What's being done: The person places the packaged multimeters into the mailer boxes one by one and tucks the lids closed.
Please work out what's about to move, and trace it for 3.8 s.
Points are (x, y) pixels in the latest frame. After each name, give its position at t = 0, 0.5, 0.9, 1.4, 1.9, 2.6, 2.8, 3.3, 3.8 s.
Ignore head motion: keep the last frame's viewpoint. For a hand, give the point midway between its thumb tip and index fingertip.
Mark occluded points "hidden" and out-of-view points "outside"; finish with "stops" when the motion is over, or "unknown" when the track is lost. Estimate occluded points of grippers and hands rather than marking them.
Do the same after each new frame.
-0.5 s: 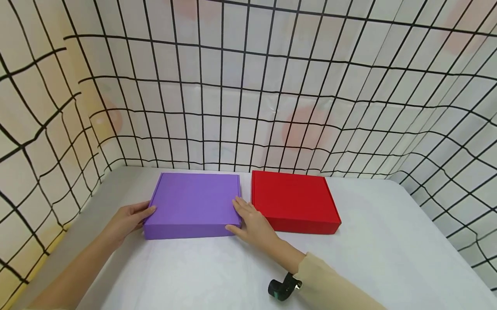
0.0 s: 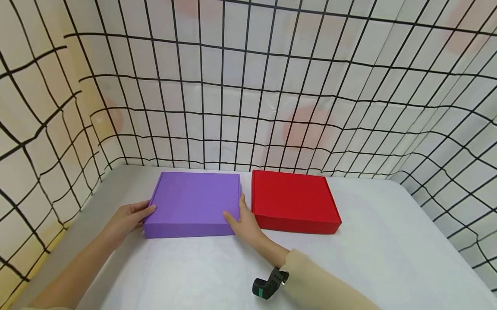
left hand: (159, 204) (159, 204) (164, 211) (161, 218) (161, 219) (162, 218) (160, 217) (160, 215) (162, 213)

